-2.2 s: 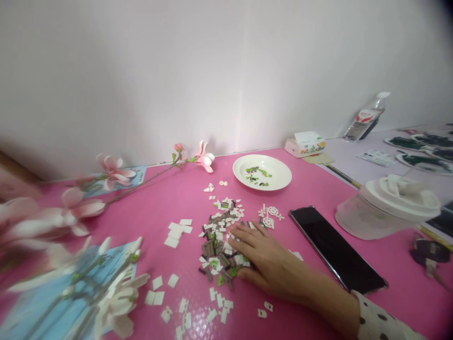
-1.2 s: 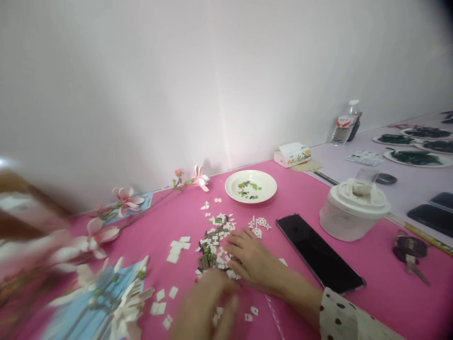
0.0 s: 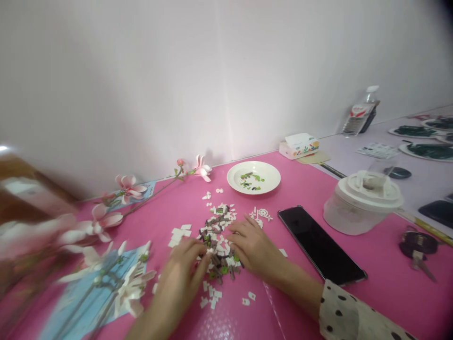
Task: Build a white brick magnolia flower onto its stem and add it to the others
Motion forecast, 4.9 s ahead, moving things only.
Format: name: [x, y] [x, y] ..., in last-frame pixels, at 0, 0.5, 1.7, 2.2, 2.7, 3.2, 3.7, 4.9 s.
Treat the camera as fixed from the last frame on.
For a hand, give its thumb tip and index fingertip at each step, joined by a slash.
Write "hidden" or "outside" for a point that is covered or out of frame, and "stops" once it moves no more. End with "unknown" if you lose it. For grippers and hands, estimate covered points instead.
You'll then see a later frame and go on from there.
left hand: [208, 249]/[210, 258] [209, 281]/[214, 293] [194, 293]/[195, 307] [193, 304]/[210, 291] [197, 311]/[213, 298] [220, 320]/[232, 309] [222, 326]/[232, 311] [226, 335]/[230, 325]
right hand: [233, 240]/[226, 245] [210, 281]/[215, 281] [224, 282]/[228, 298] [221, 281]/[217, 294] [222, 287]/[223, 299] [239, 248]/[232, 255] [248, 242]/[240, 248] [245, 242]/[233, 234]

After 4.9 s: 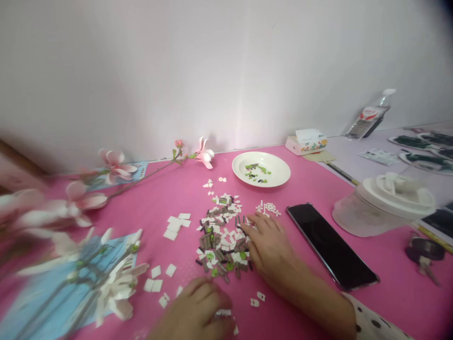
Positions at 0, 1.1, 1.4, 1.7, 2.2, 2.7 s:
left hand: outside/[240, 331] outside/[244, 336] [234, 336]/[240, 331] [234, 338]/[241, 330] [235, 336]/[240, 330] [236, 333]/[240, 327]
right hand: [255, 238]/[239, 228] [238, 234]/[226, 234] [237, 230]/[229, 214] [233, 237]/[224, 221] [231, 240]/[225, 221] [230, 240]/[225, 222]

